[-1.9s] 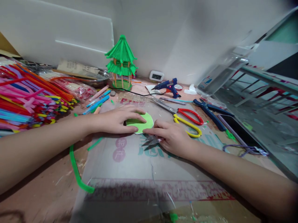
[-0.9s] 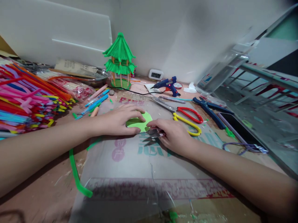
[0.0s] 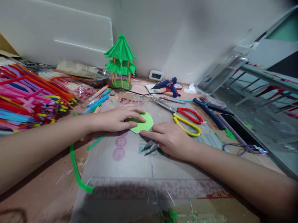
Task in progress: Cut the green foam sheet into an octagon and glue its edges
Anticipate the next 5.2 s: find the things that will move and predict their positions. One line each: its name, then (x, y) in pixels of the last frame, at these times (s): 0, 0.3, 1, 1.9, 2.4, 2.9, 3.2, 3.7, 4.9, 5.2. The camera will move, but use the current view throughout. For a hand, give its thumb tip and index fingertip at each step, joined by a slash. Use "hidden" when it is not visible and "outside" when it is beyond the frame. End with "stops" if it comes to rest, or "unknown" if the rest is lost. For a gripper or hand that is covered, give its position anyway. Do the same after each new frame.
small pink thread snips: (155, 146) (157, 143) (161, 131) (161, 136) (173, 123) (164, 125) (158, 125) (161, 121) stops
left hand: (137, 125)/(145, 123) (137, 125)/(146, 123) (137, 124)/(145, 123) (136, 122)/(145, 121) (138, 118)/(141, 119) (136, 133)/(144, 127) (132, 132)/(142, 128) (137, 135)/(143, 128) (147, 137)/(143, 128) (149, 134)/(144, 127)
right hand: (155, 136)/(142, 133) (158, 134)/(144, 132) (158, 130)/(154, 130) (155, 133)/(148, 131) (161, 120)/(167, 128) (155, 125)/(151, 122) (149, 133)/(149, 122) (151, 126)/(151, 123) (151, 124)/(149, 121) (152, 120)/(149, 118)

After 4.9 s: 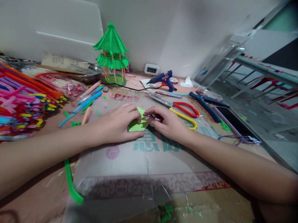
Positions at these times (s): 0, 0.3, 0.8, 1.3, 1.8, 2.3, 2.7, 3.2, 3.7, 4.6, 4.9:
light green foam octagon: (137, 120) (139, 121) (136, 119) (137, 116) (141, 120) (141, 118) (141, 116) (141, 116) (149, 127) (151, 130) (147, 125)
small pink thread snips: (156, 117) (154, 116) (161, 109) (163, 118) (168, 117) (168, 115) (168, 120) (166, 118) (165, 109) stops
left hand: (143, 133)/(138, 124) (145, 130)/(140, 123) (141, 127)/(139, 105) (140, 119)/(144, 95) (140, 119)/(145, 99) (139, 116)/(140, 94) (137, 113)/(144, 99) (137, 113)/(142, 100) (140, 119)/(144, 105) (139, 146)/(149, 130) (138, 135)/(142, 124)
right hand: (146, 119)/(144, 117) (147, 116)/(144, 114) (153, 110)/(150, 109) (149, 120)/(149, 117) (154, 117)/(155, 122) (155, 115)/(156, 120) (154, 117)/(154, 118) (152, 117)/(151, 119) (152, 111)/(155, 118) (152, 112)/(147, 108) (155, 110)/(152, 98)

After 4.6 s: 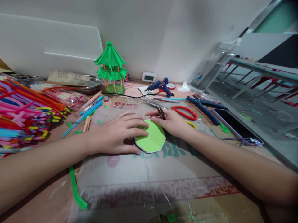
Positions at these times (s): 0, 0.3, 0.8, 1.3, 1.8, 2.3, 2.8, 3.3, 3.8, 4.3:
light green foam octagon: (150, 136) (145, 132) (142, 127) (138, 126) (138, 126) (137, 126) (138, 127) (141, 126) stops
small pink thread snips: (162, 113) (160, 114) (155, 116) (153, 114) (153, 114) (152, 114) (151, 113) (157, 116) stops
blue hot glue gun: (159, 85) (159, 85) (159, 85) (159, 85) (159, 85) (159, 85) (159, 85) (159, 85) (159, 85) (169, 76)
left hand: (139, 153)/(148, 136) (137, 142)/(141, 131) (143, 145)/(140, 129) (140, 135)/(137, 129) (138, 139)/(136, 128) (136, 131)/(137, 128) (135, 134)/(139, 130) (138, 134)/(139, 130) (147, 143)/(138, 131) (146, 138)/(139, 130)
right hand: (150, 118)/(145, 115) (153, 117)/(149, 105) (155, 120)/(151, 119) (153, 123)/(148, 122) (153, 123)/(147, 122) (149, 127)/(146, 125) (143, 139)/(144, 136) (161, 107)/(164, 116) (167, 94)/(169, 84) (164, 86)/(167, 86)

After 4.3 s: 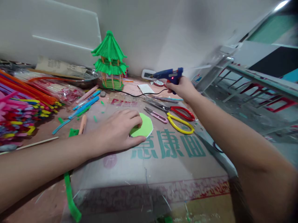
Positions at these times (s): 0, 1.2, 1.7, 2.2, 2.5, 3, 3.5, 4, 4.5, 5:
blue hot glue gun: (170, 75) (173, 132) (167, 134) (166, 134) (165, 135) (164, 133) (162, 134) (160, 135) (166, 133) (171, 131)
left hand: (145, 138)/(138, 130) (137, 129)/(139, 128) stops
right hand: (165, 85)/(167, 86) (166, 145)/(172, 137) (161, 147)/(165, 142) unknown

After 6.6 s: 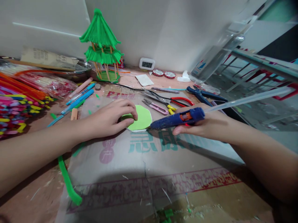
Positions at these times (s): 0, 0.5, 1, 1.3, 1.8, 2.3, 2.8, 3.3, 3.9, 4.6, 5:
small pink thread snips: (156, 107) (156, 107) (156, 107) (156, 107) (156, 107) (155, 105) (168, 102) (169, 126) (169, 140) (166, 145) (167, 146)
blue hot glue gun: (179, 119) (180, 120) (211, 70) (187, 25) (158, 73) stops
left hand: (133, 121)/(136, 120) (133, 121)/(136, 120) (134, 120)/(137, 122) (133, 120)/(136, 122) (133, 120)/(137, 121) (132, 121)/(136, 122) (132, 131)/(139, 127) (131, 132)/(142, 124) (129, 131)/(136, 129) (131, 134)/(138, 134) (127, 129)/(133, 132)
right hand: (170, 134)/(173, 130) (171, 136)/(174, 130) (199, 77)/(195, 83) (180, 37)/(185, 31) (159, 78)/(161, 77) (159, 108)/(161, 105) (172, 104)/(166, 104) (164, 130)/(162, 120) (155, 130)/(145, 126) (152, 133)/(144, 129) (152, 134)/(144, 129)

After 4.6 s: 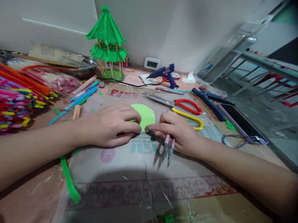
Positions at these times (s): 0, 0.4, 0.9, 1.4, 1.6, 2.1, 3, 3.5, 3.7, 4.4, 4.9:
small pink thread snips: (169, 147) (170, 149) (167, 150) (170, 148) (172, 145) (169, 147) (180, 143) (186, 145) (182, 145) (177, 134) (187, 112)
left hand: (133, 134)/(140, 134) (129, 128)/(135, 132) (129, 128)/(135, 130) (134, 124)/(133, 124) (131, 118)/(135, 123) (138, 122)/(130, 121) (135, 120)/(133, 120) (137, 136)/(136, 125) (136, 134)/(135, 127) (134, 122)/(130, 120) (140, 136)/(129, 124)
right hand: (155, 135)/(147, 129) (155, 135)/(147, 129) (153, 137)/(145, 130) (155, 133)/(148, 129) (157, 131)/(150, 128) (155, 134)/(146, 129) (159, 130)/(150, 130) (164, 134)/(151, 130) (161, 135)/(151, 131) (165, 123)/(155, 121) (163, 120)/(162, 121)

